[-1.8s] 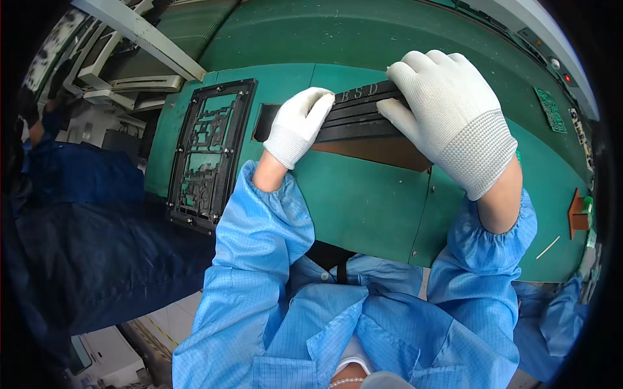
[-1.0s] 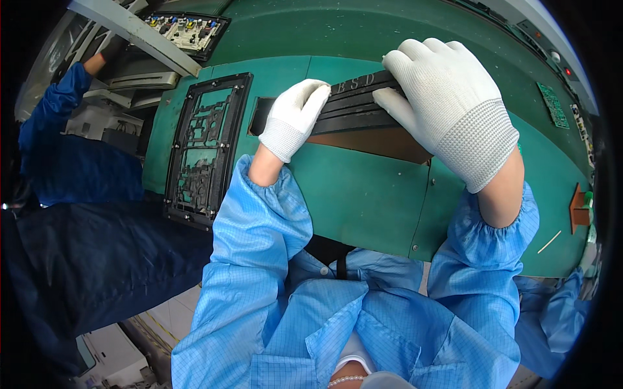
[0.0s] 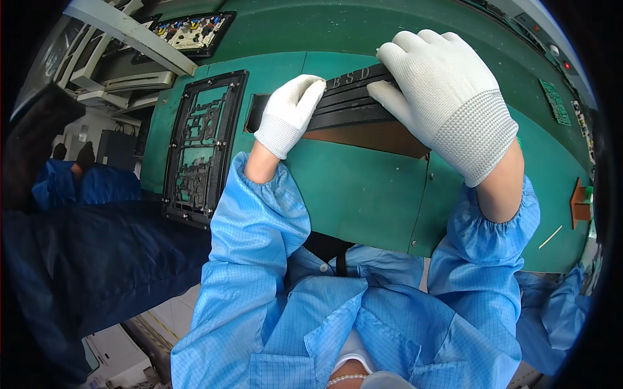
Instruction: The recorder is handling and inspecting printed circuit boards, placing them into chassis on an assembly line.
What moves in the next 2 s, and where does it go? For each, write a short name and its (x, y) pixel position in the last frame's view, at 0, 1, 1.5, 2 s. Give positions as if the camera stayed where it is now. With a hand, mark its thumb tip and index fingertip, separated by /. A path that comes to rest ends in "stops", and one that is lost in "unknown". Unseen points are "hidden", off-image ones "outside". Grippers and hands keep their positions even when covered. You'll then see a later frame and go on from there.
left hand: (321, 87)/(321, 86) (319, 85)/(321, 84) (322, 87)/(322, 85) (306, 66)/(310, 68)
right hand: (380, 81)/(393, 59) (377, 80)/(394, 59) (382, 85)/(394, 62) (381, 87)/(398, 72)

